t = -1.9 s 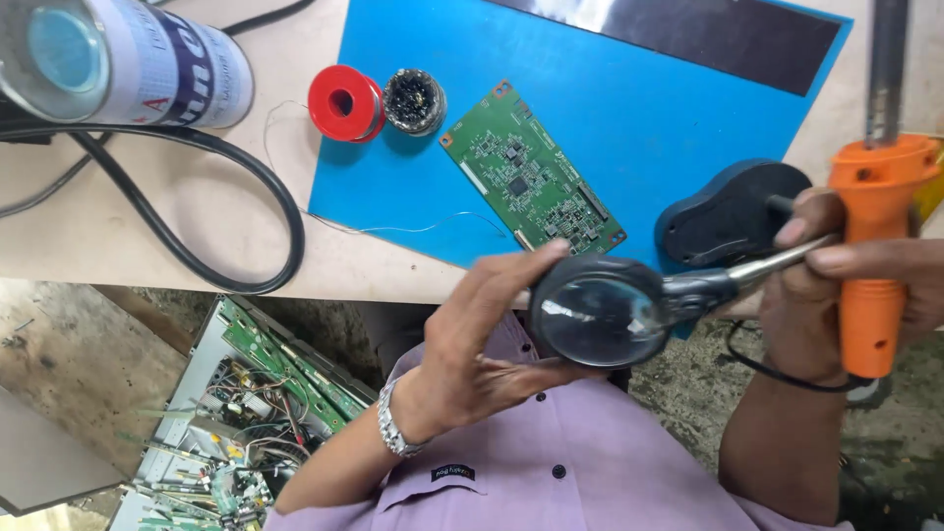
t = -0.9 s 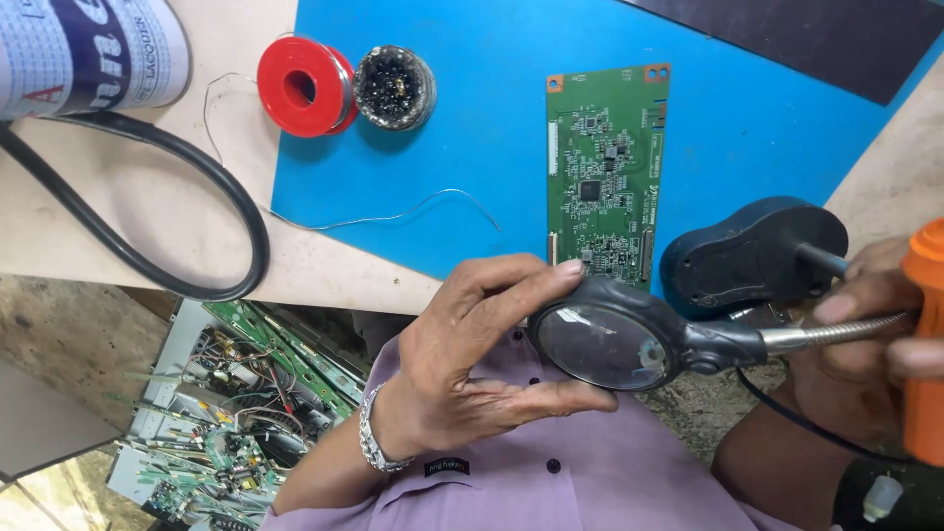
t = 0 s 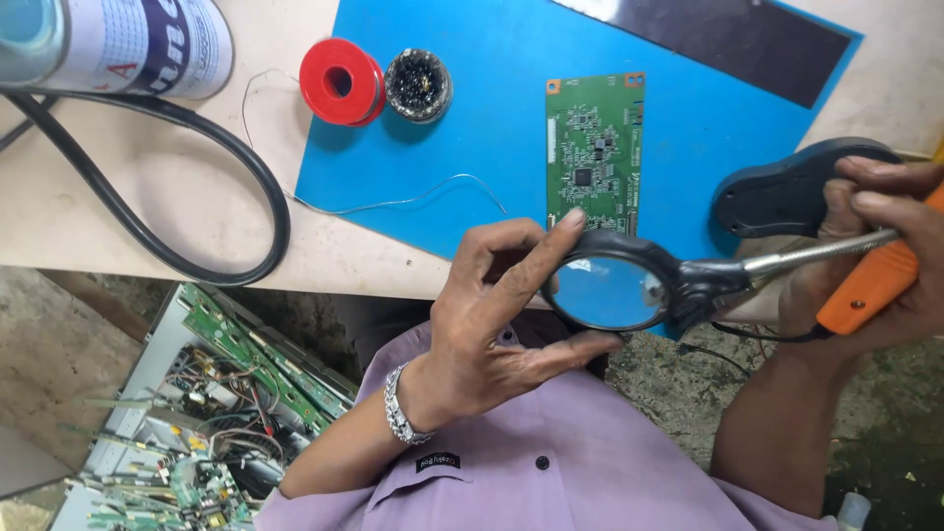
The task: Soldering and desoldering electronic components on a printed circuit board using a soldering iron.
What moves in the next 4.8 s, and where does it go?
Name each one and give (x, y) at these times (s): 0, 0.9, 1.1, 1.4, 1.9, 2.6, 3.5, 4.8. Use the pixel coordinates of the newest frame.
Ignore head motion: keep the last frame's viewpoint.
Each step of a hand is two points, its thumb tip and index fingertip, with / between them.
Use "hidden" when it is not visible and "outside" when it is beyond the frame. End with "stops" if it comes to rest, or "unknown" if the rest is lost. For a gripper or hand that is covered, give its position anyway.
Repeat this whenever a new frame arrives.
orange-handled soldering iron: (903, 258) outside outside outside outside outside outside (922, 256)
green rectangular circuit board: (593, 165) (611, 170) (613, 180) (602, 192) (588, 165) (637, 132) stops
black gooseneck magnifier with stand: (687, 283) (742, 232) (834, 200) (827, 203) (798, 213) (722, 271) (723, 278) (724, 300)
left hand: (614, 335)/(564, 225) (578, 281)/(636, 63) (589, 281)/(639, 40) (591, 141)/(587, 56) (558, 114)/(559, 65) (598, 86)/(596, 29) stops
right hand: (844, 207)/(861, 195) (854, 214)/(886, 200) (916, 216)/outside (921, 211)/outside (909, 235)/outside (878, 235)/(893, 207) (872, 241)/(899, 210) (868, 227)/(890, 207)

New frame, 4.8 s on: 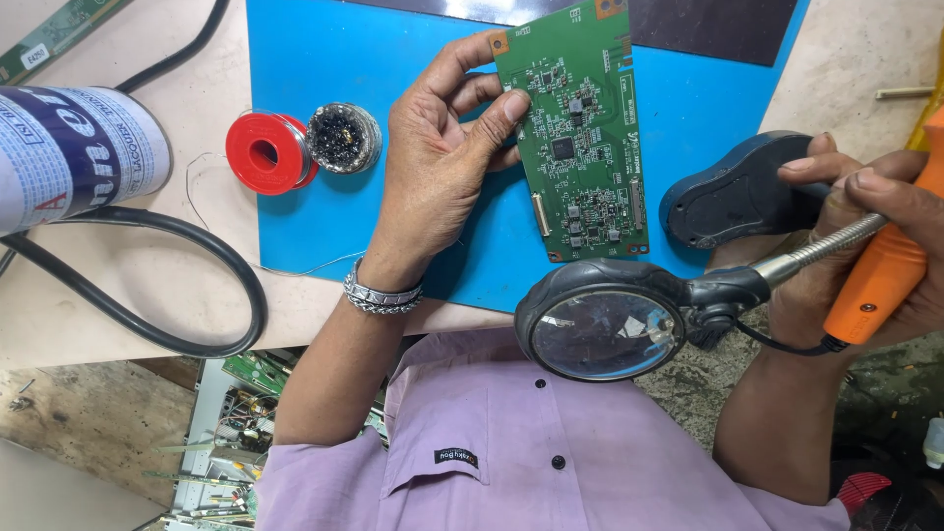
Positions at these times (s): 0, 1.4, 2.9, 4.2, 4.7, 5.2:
orange-handled soldering iron: (915, 229) (916, 237) (898, 233) (897, 235) (917, 233) (899, 162)
green rectangular circuit board: (575, 140) (596, 191) (579, 201) (582, 207) (552, 264) (465, 322)
black gooseneck magnifier with stand: (705, 298) (722, 294) (688, 280) (695, 280) (775, 270) (764, 218)
left hand: (522, 98)/(513, 40) (611, 124)/(642, 56) (641, 139)/(694, 79) (639, 142)/(693, 81) (538, 156)/(554, 102) (420, 209)/(388, 182)
right hand: (851, 199)/(869, 178) (862, 173)/(878, 166) (838, 183)/(861, 159) (842, 184)/(863, 161) (875, 174)/(885, 148) (865, 94)/(859, 70)

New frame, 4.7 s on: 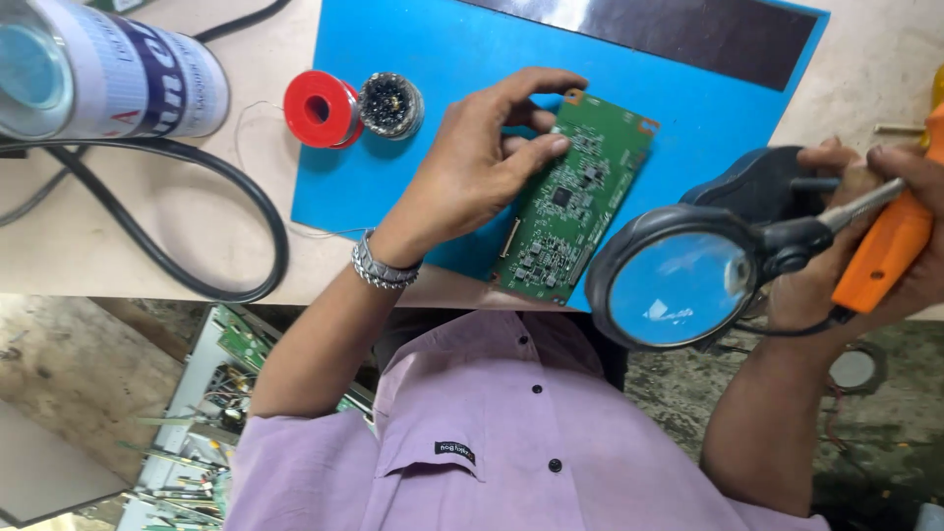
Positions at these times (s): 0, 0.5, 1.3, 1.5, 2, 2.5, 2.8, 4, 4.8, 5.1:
orange-handled soldering iron: (900, 233) (886, 160) (858, 160) (871, 182) (886, 209) (857, 429) (782, 437) (683, 290) (618, 380) (618, 381)
green rectangular circuit board: (572, 199) (486, 249) (509, 252) (504, 259) (486, 269) (486, 269) (486, 269) (478, 222) (489, 212) (492, 211)
black gooseneck magnifier with stand: (770, 248) (763, 199) (701, 126) (722, 130) (744, 162) stops
small round tin of dark flux: (389, 105) (389, 105) (389, 105) (389, 105) (389, 105) (379, 109) (517, 143) (601, 179) stops
left hand: (564, 139)/(584, 90) (450, 173)/(425, 143) (467, 185)/(434, 144) (458, 202)/(437, 168) (496, 269)/(495, 252) (402, 140)/(362, 71) (524, 188)/(498, 94) (489, 269)/(493, 265) stops
right hand: (865, 178)/(875, 154) (857, 96)/(854, 76) (838, 58)/(845, 89) (832, 96)/(839, 84) (828, 162)/(884, 118) (829, 462)/(786, 414) (789, 459)/(737, 437) (721, 295)/(721, 275) (639, 401)/(643, 375) (637, 400)/(641, 375)

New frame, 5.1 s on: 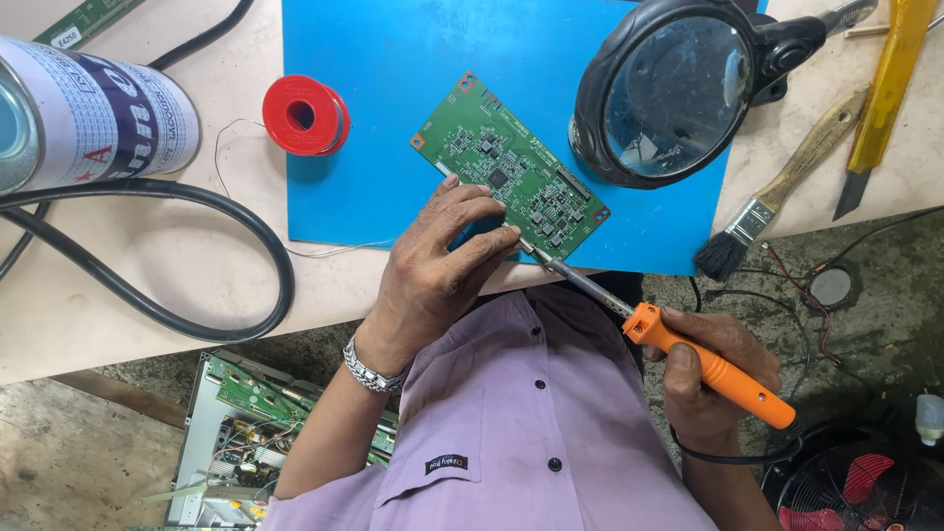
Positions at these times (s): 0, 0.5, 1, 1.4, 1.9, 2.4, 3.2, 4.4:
orange-handled soldering iron: (652, 326) (654, 327) (664, 328) (731, 318) (761, 304) (789, 312) (749, 301) (732, 323)
green rectangular circuit board: (509, 174) (510, 173) (509, 174) (517, 177) (545, 187) (475, 200) (473, 205) (561, 205)
left hand: (510, 244)/(512, 230) (510, 243)/(512, 231) (511, 244)/(512, 232) (500, 202)/(462, 123) (516, 195)/(536, 86) (507, 223)/(429, 155) (493, 239)/(442, 153) (639, 307)/(590, 235)
right hand: (676, 339)/(673, 315) (682, 340)/(678, 315) (696, 341)/(693, 316) (774, 347)/(767, 314) (808, 329)/(791, 294) (842, 345)/(819, 304) (793, 327)/(778, 290) (758, 370)/(766, 323)

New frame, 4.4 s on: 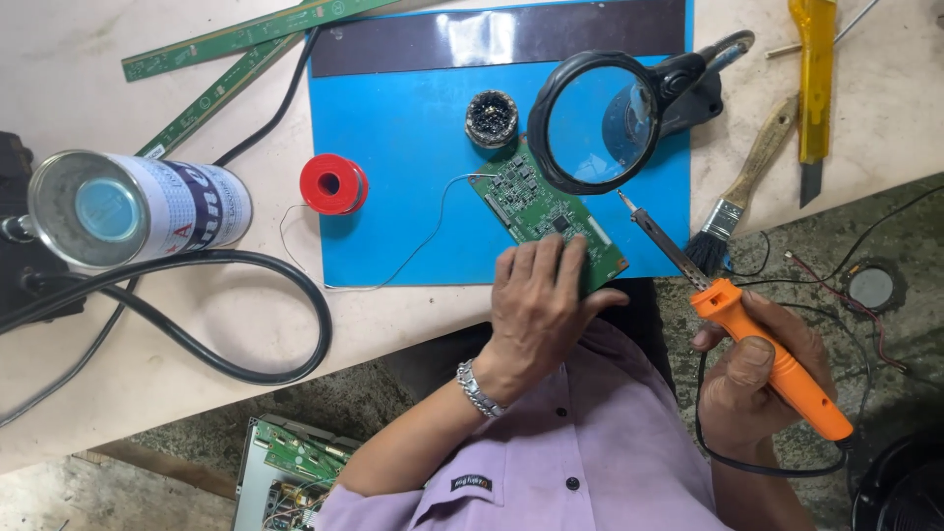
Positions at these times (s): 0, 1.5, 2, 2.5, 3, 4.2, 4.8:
orange-handled soldering iron: (721, 304) (785, 211) (795, 284) (799, 284) (801, 274) (794, 225) (767, 256)
green rectangular circuit board: (549, 221) (614, 165) (605, 212) (605, 214) (604, 211) (605, 177) (595, 189)
left hand: (633, 301)/(579, 243) (531, 177)/(520, 150) (521, 182)/(508, 155) (520, 178)/(507, 152) (521, 177)/(506, 151) (533, 178)/(512, 149) (518, 191)/(501, 162)
right hand: (750, 342)/(754, 301) (704, 248)/(743, 246) (746, 315)/(720, 285) (746, 318)/(723, 284) (750, 308)/(723, 276) (707, 266)/(754, 257) (664, 296)/(719, 285)

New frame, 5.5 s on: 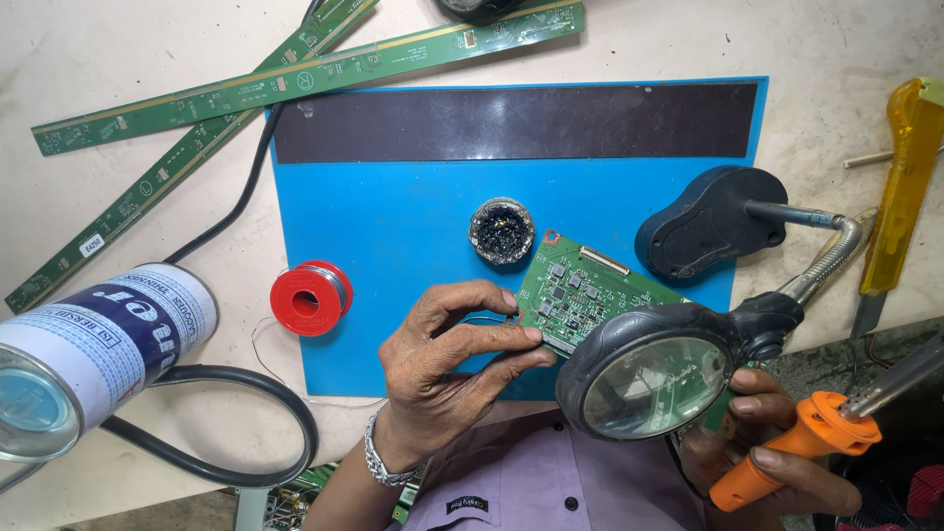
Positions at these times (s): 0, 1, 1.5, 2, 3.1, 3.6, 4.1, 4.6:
orange-handled soldering iron: (829, 425) (754, 480) (695, 449) (744, 501) (745, 479) (741, 448) (781, 444) (828, 481)
green rectangular circuit board: (634, 324) (619, 437) (606, 395) (633, 417) (635, 406) (631, 392) (640, 403) (662, 479)
left hand: (549, 360)/(528, 333) (545, 433)/(540, 423) (528, 391)/(530, 386) (549, 392)/(560, 373) (552, 394)/(559, 378) (559, 378)/(570, 366) (579, 432)/(576, 414) (590, 479)/(612, 440)
right hand: (703, 426)/(773, 456) (678, 473)/(703, 497) (641, 448)/(652, 473) (660, 488)/(689, 530) (675, 472)/(692, 501) (678, 452)/(689, 464) (697, 442)/(724, 463) (715, 494)/(760, 519)

